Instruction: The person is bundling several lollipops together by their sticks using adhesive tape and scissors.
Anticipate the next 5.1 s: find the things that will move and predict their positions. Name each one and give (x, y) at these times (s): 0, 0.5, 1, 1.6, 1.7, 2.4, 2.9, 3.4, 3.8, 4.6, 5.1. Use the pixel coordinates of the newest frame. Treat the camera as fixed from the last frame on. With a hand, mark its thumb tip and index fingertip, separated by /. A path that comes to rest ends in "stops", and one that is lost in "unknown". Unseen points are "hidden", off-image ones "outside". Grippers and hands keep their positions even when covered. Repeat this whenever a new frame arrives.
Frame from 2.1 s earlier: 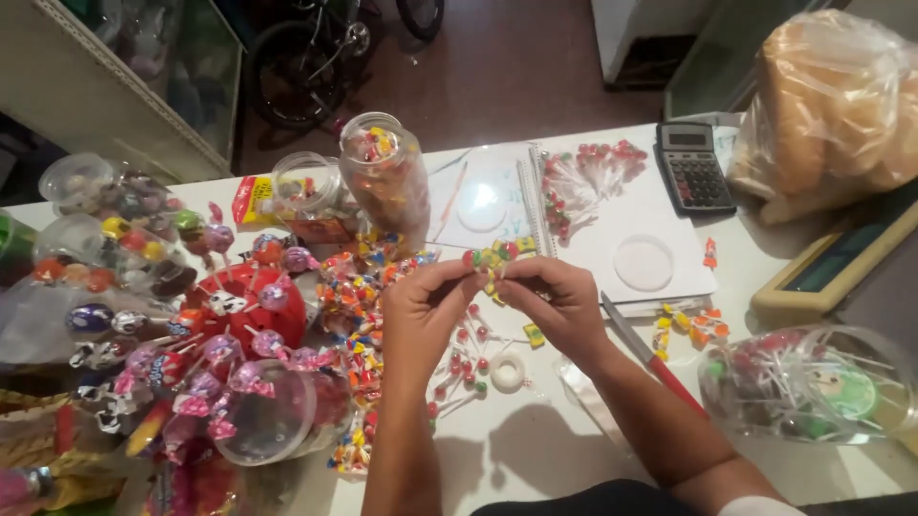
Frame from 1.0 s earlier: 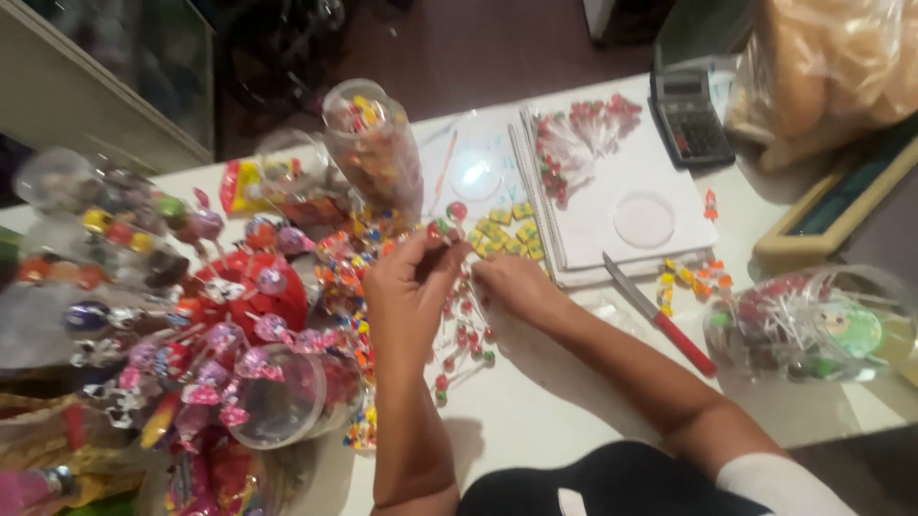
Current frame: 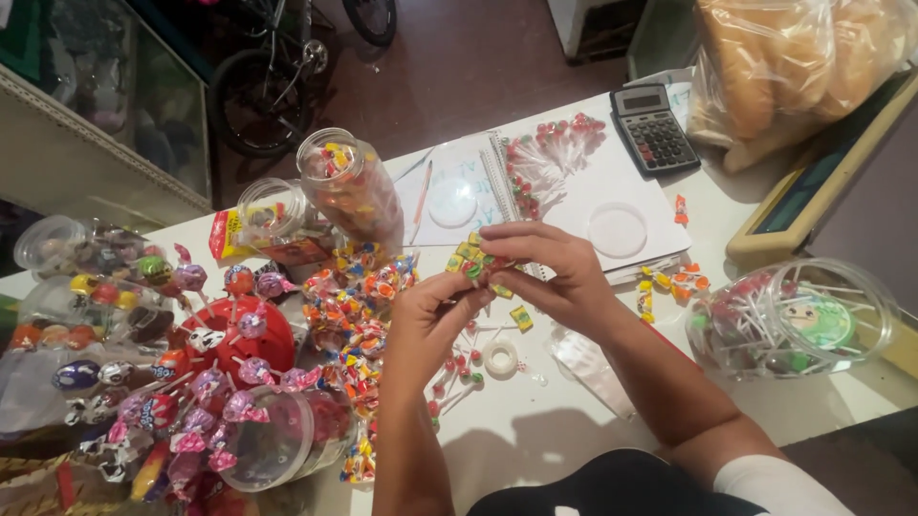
bunch of red and green lollipops: (480, 268) (421, 252) (407, 236) (469, 250) (474, 251) (411, 247) (422, 238) (476, 241) (499, 253) (421, 241) (432, 240)
left hand: (490, 295)/(492, 284) (423, 272)/(436, 270) (418, 265)/(431, 262) (478, 279)/(477, 263) (476, 279)/(479, 264) (410, 272)/(431, 274) (416, 268)/(430, 271) (466, 267)/(478, 273) (490, 275)/(507, 271) (419, 264)/(440, 279) (433, 263)/(446, 280)
right hand: (493, 276)/(481, 247) (463, 261)/(452, 239) (442, 314)/(435, 312) (492, 267)/(477, 276) (493, 264)/(477, 275) (481, 267)/(466, 241) (467, 306)/(475, 302) (514, 275)/(496, 270) (522, 262)/(510, 260) (478, 323)/(470, 310) (473, 285)/(459, 271)

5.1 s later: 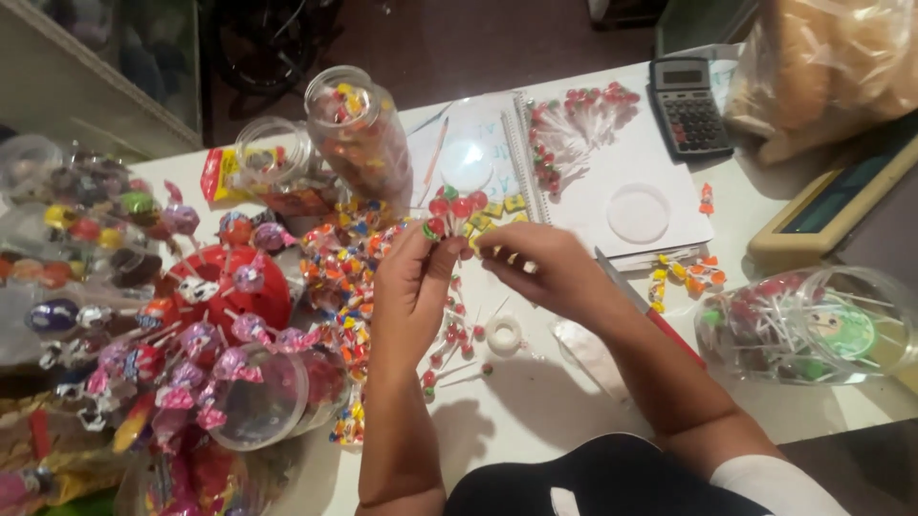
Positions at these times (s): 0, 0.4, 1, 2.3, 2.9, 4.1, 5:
bunch of red and green lollipops: (453, 212) (515, 223) (524, 244) (510, 259) (498, 260) (487, 248) (463, 233)
left hand: (453, 239)/(464, 257) (509, 247)/(525, 268) (526, 268)/(539, 288) (510, 269)/(515, 259) (511, 268)/(510, 250) (490, 254)/(495, 248) (472, 253)/(461, 236)
right hand: (488, 264)/(475, 248) (536, 238)/(543, 207) (570, 261)/(548, 195) (529, 281)/(523, 215) (527, 277)/(517, 258) (519, 344)/(523, 326) (503, 276)/(509, 234)

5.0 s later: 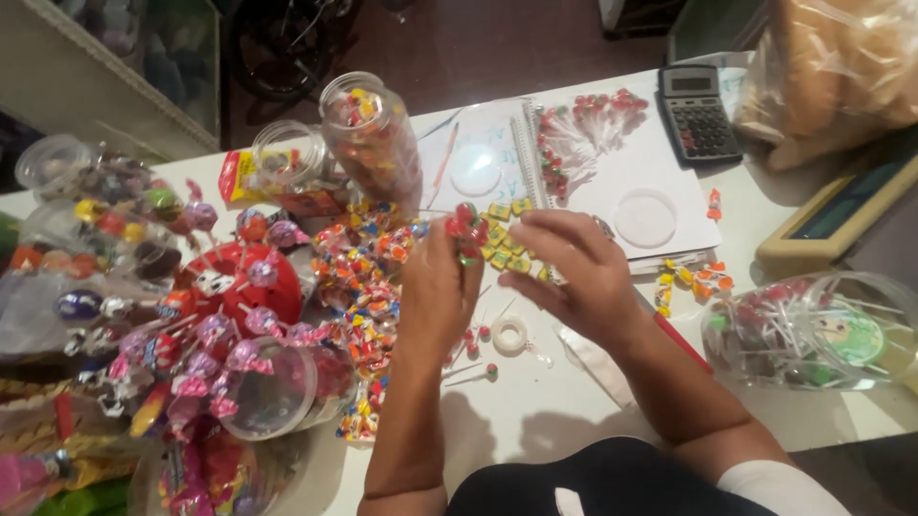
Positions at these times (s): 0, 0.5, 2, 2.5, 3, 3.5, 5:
bunch of red and green lollipops: (466, 231) (505, 242) hidden hidden hidden (573, 293) (529, 246)
roll of adhesive tape: (508, 337) (508, 337) (508, 337) hidden hidden hidden (530, 307)
left hand: (474, 249)/(465, 234) (515, 257)/(510, 240) (529, 283)/(518, 276) (562, 310)/(578, 289) (567, 308)/(562, 309) (556, 328)/(560, 345) (476, 291)/(532, 281)
right hand: (504, 272)/(509, 230) (512, 263)/(499, 259) (525, 283)/(497, 230) (547, 307)/(523, 277) (548, 304)/(547, 283) (635, 348)/(585, 240) (547, 326)/(542, 319)

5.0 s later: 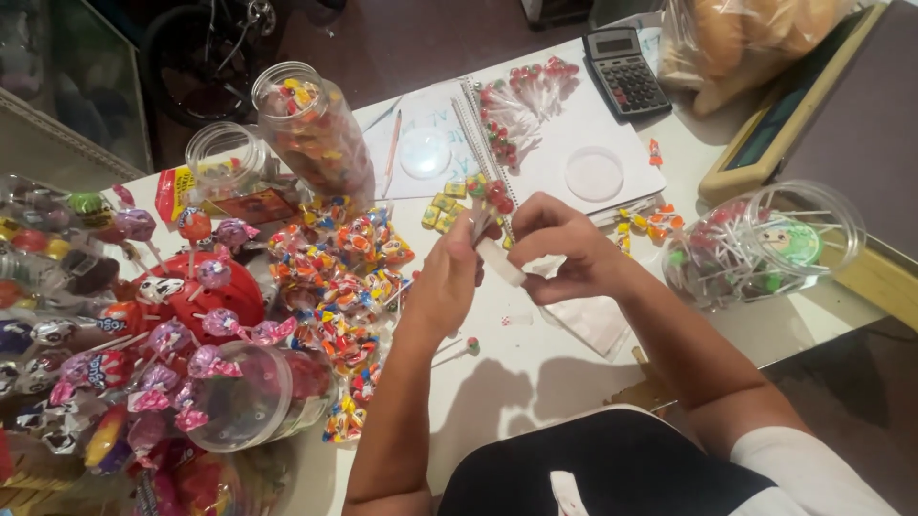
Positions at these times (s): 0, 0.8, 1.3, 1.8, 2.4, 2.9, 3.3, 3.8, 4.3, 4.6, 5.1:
bunch of red and green lollipops: (488, 196) (505, 203) (508, 201) (550, 227) (550, 232) (563, 212) (540, 208) (567, 256) (563, 221) (562, 217) (576, 256)
roll of adhesive tape: (499, 262) (516, 254) (539, 243) hidden hidden hidden (558, 242) (541, 252) (536, 212) (537, 223) (538, 239)
left hand: (442, 241)/(497, 238) (477, 219)/(505, 219) (480, 232)/(509, 217) (513, 244)/(522, 240) (517, 234)/(519, 243) (535, 244)/(530, 230) (507, 234)/(532, 238) (529, 271)/(547, 285) (529, 249)/(530, 232) (530, 251)/(536, 244) (535, 277)/(550, 299)
right hand: (519, 277)/(513, 270) (520, 276)/(518, 259) (532, 256)/(547, 246) (536, 250)/(524, 227) (542, 250)/(522, 226) (536, 232)/(527, 224) (533, 248)/(526, 214) (554, 282)/(528, 229) (544, 244)/(528, 225) (546, 252)/(531, 223) (557, 261)/(544, 213)

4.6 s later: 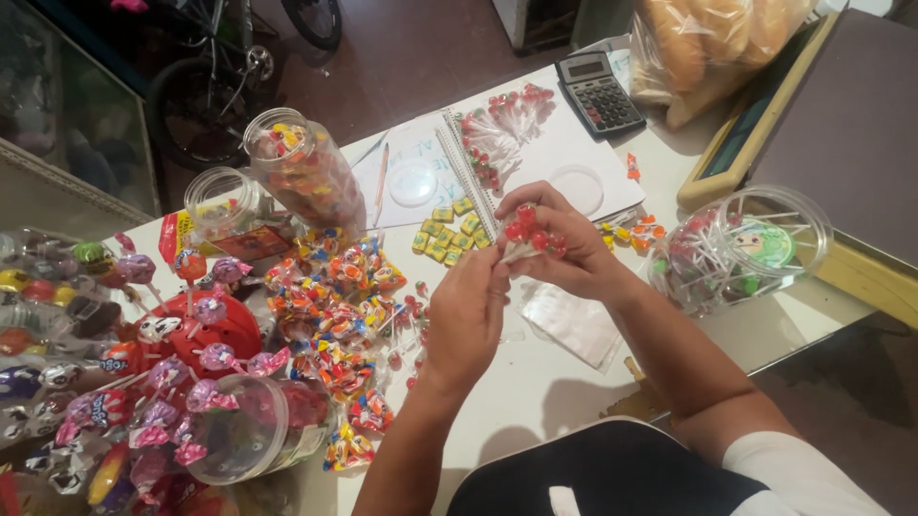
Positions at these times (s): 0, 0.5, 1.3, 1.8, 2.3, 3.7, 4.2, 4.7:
bunch of red and green lollipops: (531, 234) (548, 269) hidden hidden (462, 199) hidden hidden hidden
roll of adhesive tape: (508, 240) (512, 256) (486, 238) (480, 229) (498, 261) hidden hidden hidden
left hand: (502, 267)/(510, 260) (510, 291)/(528, 312) (493, 266)/(493, 265) (497, 257)/(490, 263) (440, 238)/(444, 233) (357, 366)/(358, 349) (428, 418)/(432, 382) (428, 337)/(440, 296)
right hand: (518, 267)/(502, 241) (531, 275)/(517, 231) (507, 256)/(495, 233) (495, 242)/(479, 222) (511, 293)/(499, 248) (748, 340)/(746, 330) unknown

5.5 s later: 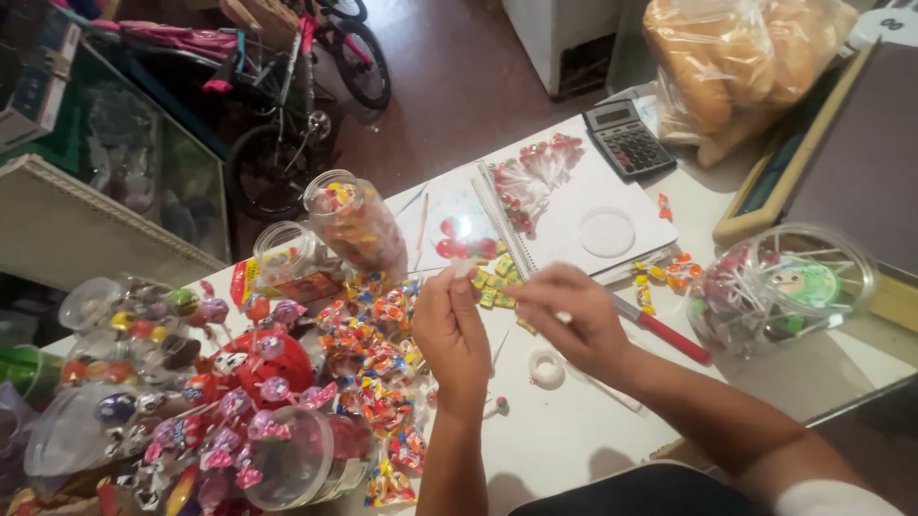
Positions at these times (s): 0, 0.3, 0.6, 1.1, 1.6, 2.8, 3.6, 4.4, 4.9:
bunch of red and green lollipops: (463, 247) (514, 256) (533, 269) (563, 275) (507, 309) (483, 282) (489, 290) (472, 289) (530, 216)
left hand: (454, 283)/(470, 276) (497, 287)/(500, 279) (515, 301)/(537, 301) (523, 286)/(535, 275) (537, 311)/(515, 273) (483, 296)/(475, 252) (498, 303)/(494, 258) (480, 303)/(474, 256) (475, 306)/(459, 263)
right hand: (516, 314)/(500, 295) (511, 290)/(505, 277) (521, 305)/(511, 298) (535, 305)/(534, 292) (512, 305)/(510, 298) (508, 290)/(496, 298) (505, 301)/(485, 302) (510, 301)/(492, 279) (556, 224)/(550, 220)

